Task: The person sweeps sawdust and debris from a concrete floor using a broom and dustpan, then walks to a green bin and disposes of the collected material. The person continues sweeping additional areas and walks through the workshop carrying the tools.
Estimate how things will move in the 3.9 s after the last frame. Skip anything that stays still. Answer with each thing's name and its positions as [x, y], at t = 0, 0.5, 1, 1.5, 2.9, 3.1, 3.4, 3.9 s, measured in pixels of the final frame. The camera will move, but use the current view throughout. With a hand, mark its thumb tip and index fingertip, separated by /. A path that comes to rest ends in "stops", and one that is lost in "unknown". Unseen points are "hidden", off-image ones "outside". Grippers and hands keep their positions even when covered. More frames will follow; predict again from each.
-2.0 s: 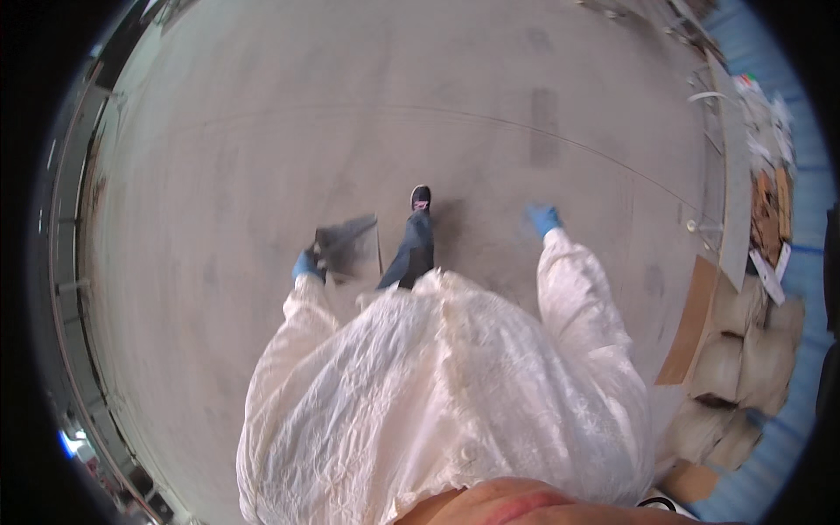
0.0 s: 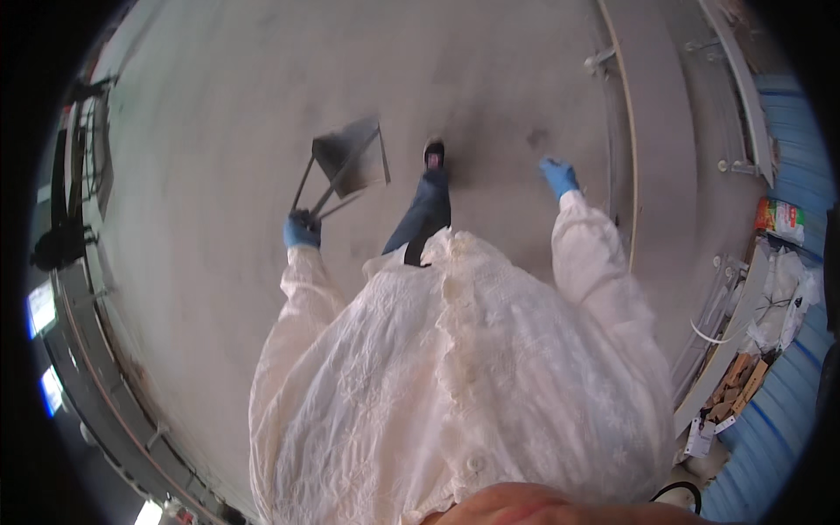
metal dustpan with upright handle: [350, 160] outside outside outside hidden hidden hidden hidden
left hand: [307, 211]/[303, 210] outside outside outside unknown
right hand: [542, 161]/[539, 163] [543, 121]/[545, 127] outside outside unknown

